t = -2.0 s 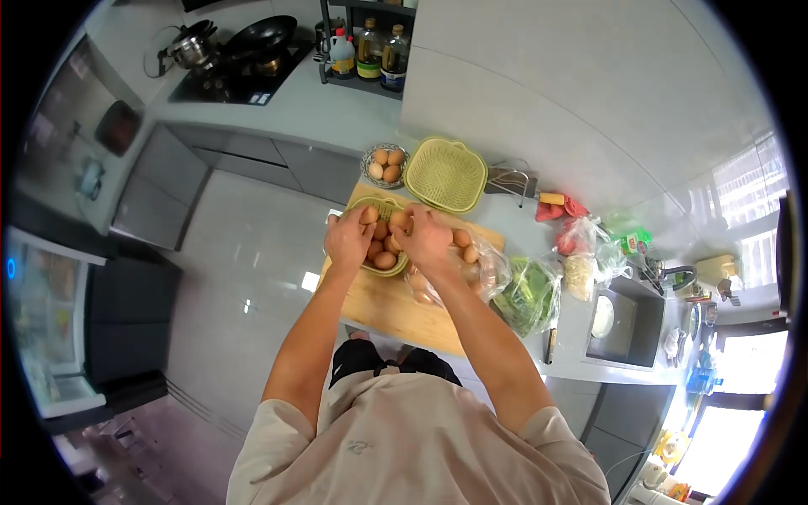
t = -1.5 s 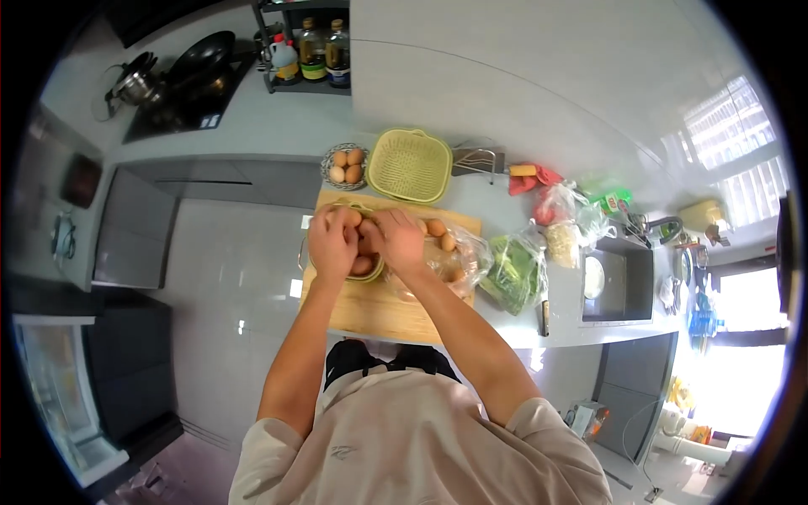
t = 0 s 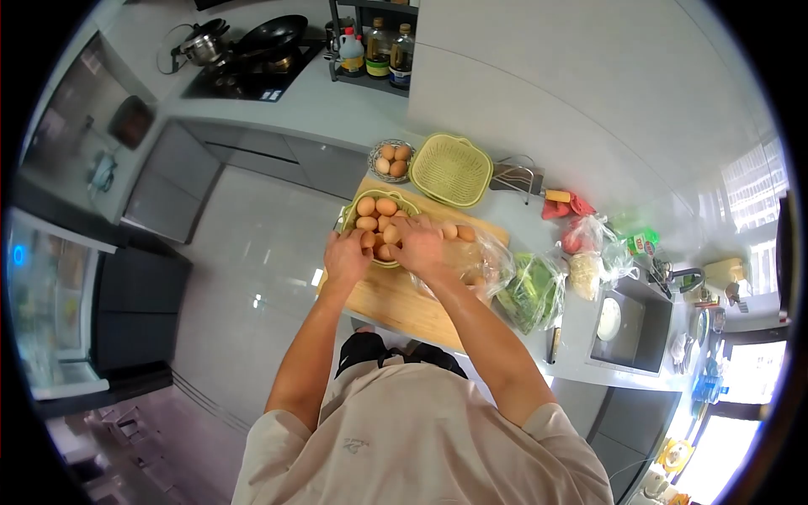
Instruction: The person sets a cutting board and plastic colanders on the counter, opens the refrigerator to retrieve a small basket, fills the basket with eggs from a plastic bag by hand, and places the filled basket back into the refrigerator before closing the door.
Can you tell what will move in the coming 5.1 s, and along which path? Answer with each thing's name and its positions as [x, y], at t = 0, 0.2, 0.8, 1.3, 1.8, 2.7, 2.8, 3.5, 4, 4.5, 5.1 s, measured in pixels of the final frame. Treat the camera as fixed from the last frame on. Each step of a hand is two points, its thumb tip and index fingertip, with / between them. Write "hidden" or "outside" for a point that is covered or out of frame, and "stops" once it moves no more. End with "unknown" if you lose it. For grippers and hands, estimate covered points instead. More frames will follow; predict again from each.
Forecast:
brown egg: [448, 231] [448, 231] hidden hidden [439, 234] [404, 231] stops
left hand: [366, 252]/[362, 237] [368, 253]/[364, 237] [447, 244]/[454, 233] [449, 239]/[452, 224] [441, 244]/[435, 224] [408, 251]/[412, 232] [430, 276]/[434, 254] [443, 267]/[439, 259] [441, 294]/[447, 280] [425, 291]/[417, 286] [451, 291]/[445, 274]
right hand: [393, 247]/[394, 223] [386, 241]/[386, 219] [478, 244]/[476, 231] [470, 241]/[476, 223] [456, 246]/[466, 229] [451, 246]/[454, 232] [479, 258]/[487, 243] [493, 250]/[494, 240] [476, 284]/[476, 270] [483, 288]/[483, 282] [476, 281]/[482, 263]

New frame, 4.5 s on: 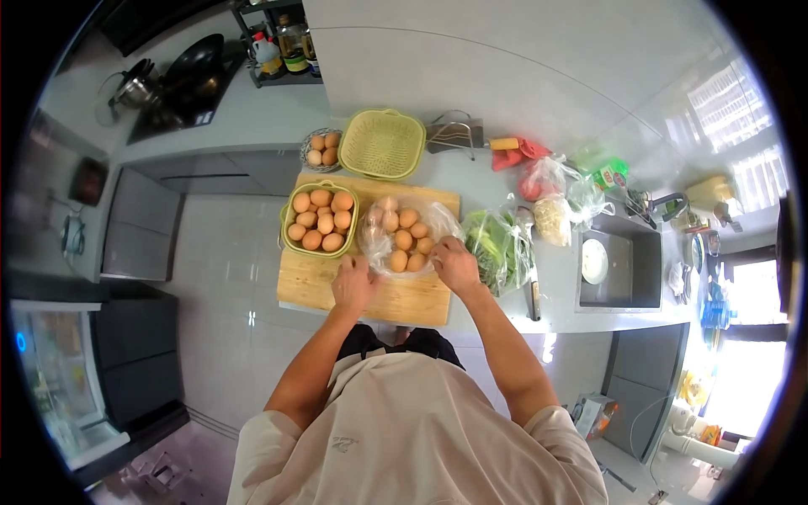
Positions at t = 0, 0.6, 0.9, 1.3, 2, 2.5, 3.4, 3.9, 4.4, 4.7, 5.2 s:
brown egg: [398, 260] [398, 258] [378, 247] [318, 236] [322, 244] stops
brown egg: hidden [428, 245] [420, 235] [338, 236] stops
brown egg: hidden hidden hidden hidden hidden [403, 239] [323, 216] [310, 186] stops
brown egg: hidden hidden hidden hidden hidden [417, 233] [369, 209] [323, 187] stops
left hand: [377, 274]/[367, 270] [404, 267]/[395, 251] [382, 256]/[371, 238] [320, 245]/[309, 224] [335, 253]/[314, 228] [400, 246]/[400, 238] [330, 224]/[315, 212] [306, 193]/[301, 177] [304, 197]/[308, 171] [302, 197]/[310, 169] [300, 184]/[298, 159]
right hand: [436, 257]/[435, 251] [428, 252]/[431, 232] [415, 244]/[428, 227] [340, 250]/[341, 227] [363, 236]/[358, 222] [434, 238]/[428, 232] [368, 219]/[376, 197] [319, 194]/[326, 178] [322, 192]/[325, 175] [325, 197]/[327, 178] [337, 192]/[340, 173]

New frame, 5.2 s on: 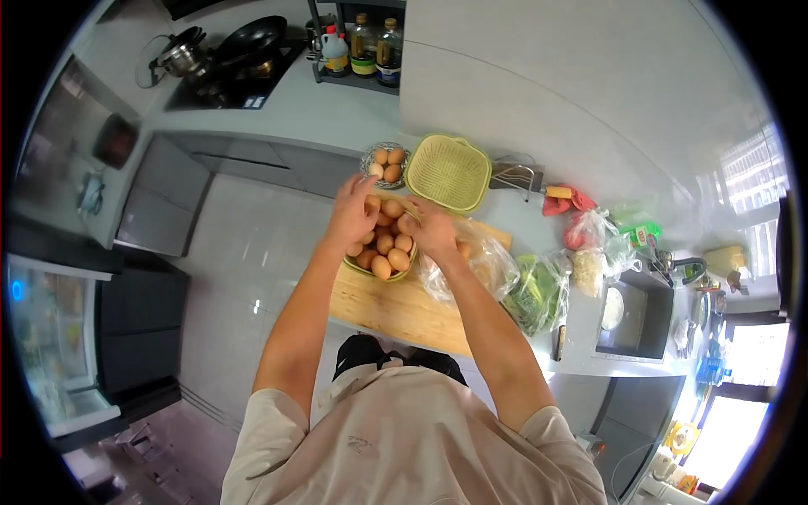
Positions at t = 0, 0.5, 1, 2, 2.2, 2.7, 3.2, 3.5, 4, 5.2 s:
brown egg: hidden hidden [444, 241] [352, 228] [359, 219] [349, 230] stops
brown egg: hidden hidden [464, 254] [373, 232] [373, 231] [373, 231] [373, 231] [373, 231] [373, 231] hidden
brown egg: hidden hidden hidden hidden hidden hidden hidden [459, 276] [455, 261] [389, 229]
left hand: [371, 202]/[374, 176] [447, 266]/[452, 244] [451, 254]/[446, 242] [356, 238]/[345, 219] [363, 230]/[357, 213] [441, 277]/[447, 268] [444, 270]/[433, 254] [446, 277]/[433, 259] [446, 286]/[436, 272] [395, 259]/[393, 244]
right hand: [407, 218]/[412, 198] [465, 259]/[466, 242] [463, 264]/[467, 249] [373, 242]/[372, 225] [419, 222]/[419, 212] [464, 289]/[469, 281] [457, 294]/[461, 274] [455, 286]/[462, 268] [452, 270]/[460, 253] [452, 242]/[450, 233]

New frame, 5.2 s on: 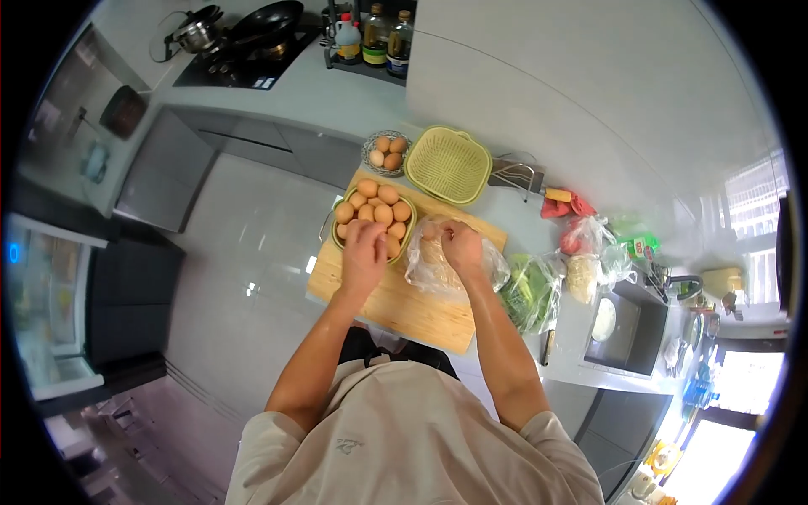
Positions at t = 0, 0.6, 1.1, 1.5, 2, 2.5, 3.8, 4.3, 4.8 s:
small green basket with handles: [374, 222] [374, 222] [374, 222] [374, 222] [374, 222] [374, 222] [368, 225] [334, 237] [213, 273]
clear plastic egg bag: [451, 259] [462, 257] [466, 267] [467, 268] [453, 263] stops
brown egg: hidden hidden [469, 250] [469, 257] [447, 241] [365, 222] [318, 227] stops
left hand: [386, 242]/[385, 227] [441, 253]/[436, 229] [433, 254]/[439, 239] [441, 261]/[436, 243] [400, 252]/[391, 232] [365, 213]/[357, 193] [342, 244]/[336, 219] [309, 260]/[302, 233] [208, 303]/[197, 280]
right hand: [446, 233]/[444, 224] [444, 236]/[443, 221] [456, 259]/[456, 230] [449, 266]/[458, 241] [437, 245]/[448, 224] [376, 239]/[381, 219] [408, 218]/[412, 200] [378, 221]/[378, 201] [243, 237]/[241, 220]

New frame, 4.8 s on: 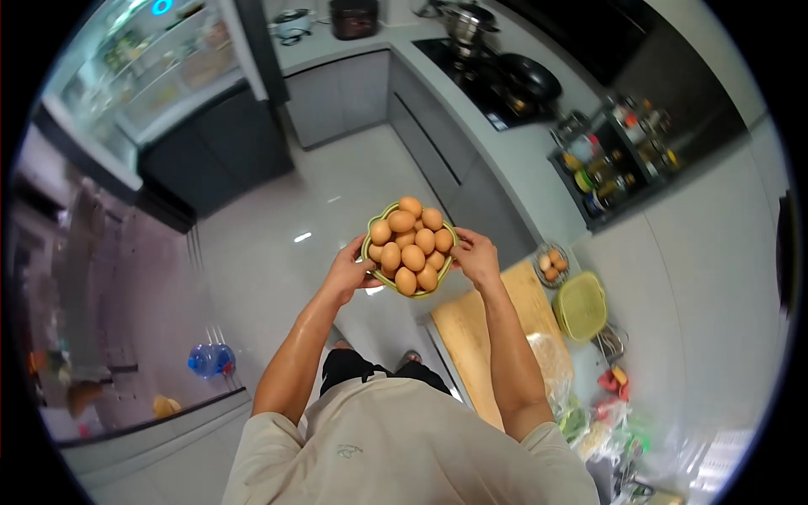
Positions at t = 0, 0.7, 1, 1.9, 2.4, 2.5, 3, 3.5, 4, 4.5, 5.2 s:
small green basket with handles: [409, 250] [211, 155] [183, 127] [161, 57] [160, 40] [161, 37] [166, 36] [165, 32] stops
refrigerator door with red decoration: [101, 170] [101, 170] [101, 170] [101, 170] [101, 170] [101, 170] [101, 170] [101, 170] [101, 170] [101, 170] [74, 137]
left hand: [374, 265]/[372, 235] [176, 174]/[182, 157] [156, 142]/[160, 132] [138, 66]/[141, 63] [138, 48]/[141, 46] [140, 45]/[142, 43] [146, 40]/[148, 40] [150, 38]/[149, 39] [150, 46]/[146, 46] [141, 74]/[137, 72] [77, 149]/[72, 163]
right hand: [454, 248]/[456, 231] [229, 134]/[234, 127] [196, 103]/[200, 100] [169, 37]/[171, 38] [169, 22]/[171, 22] [169, 20]/[171, 20] [178, 17]/[180, 15] [163, 26]/[170, 19] [164, 29]/[170, 22] [147, 69]/[147, 66] [105, 132]/[99, 122]

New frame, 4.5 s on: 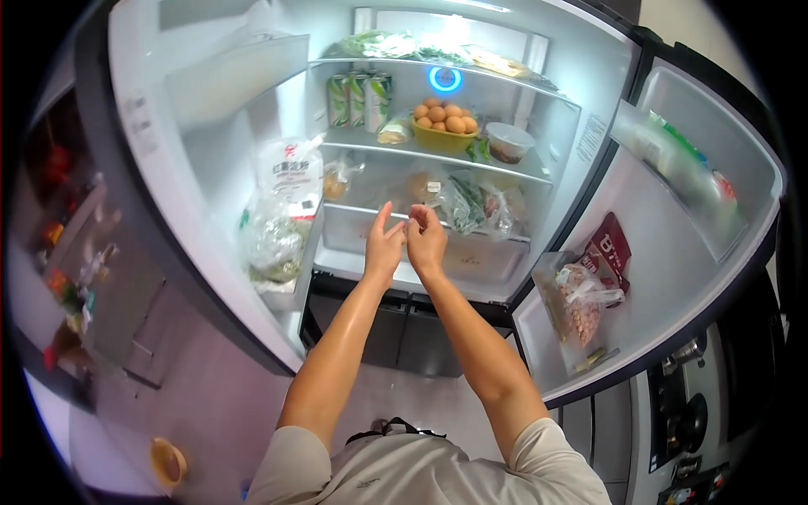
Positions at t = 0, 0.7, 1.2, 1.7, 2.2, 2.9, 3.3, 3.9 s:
refrigerator door with red decoration: [202, 164] [196, 220] [300, 187] [331, 143] [339, 171] stops
refrigerator door with display panel: [656, 221] [656, 221] [656, 221] [656, 221] [656, 221] [655, 295] [567, 272] [510, 199]
left hand: [405, 232]/[390, 204] [200, 311]/[180, 302] [348, 294]/[337, 270] [394, 256]/[396, 213] [480, 267]/[467, 232] [575, 370]/[567, 334] [492, 367]/[474, 328] [445, 283]/[433, 254]
right hand: [413, 219]/[413, 209] [289, 332]/[280, 300] [392, 275]/[401, 250] [420, 215]/[428, 203] [496, 245]/[507, 225] [669, 370]/[670, 353] [578, 352]/[572, 333] [486, 271]/[503, 254]

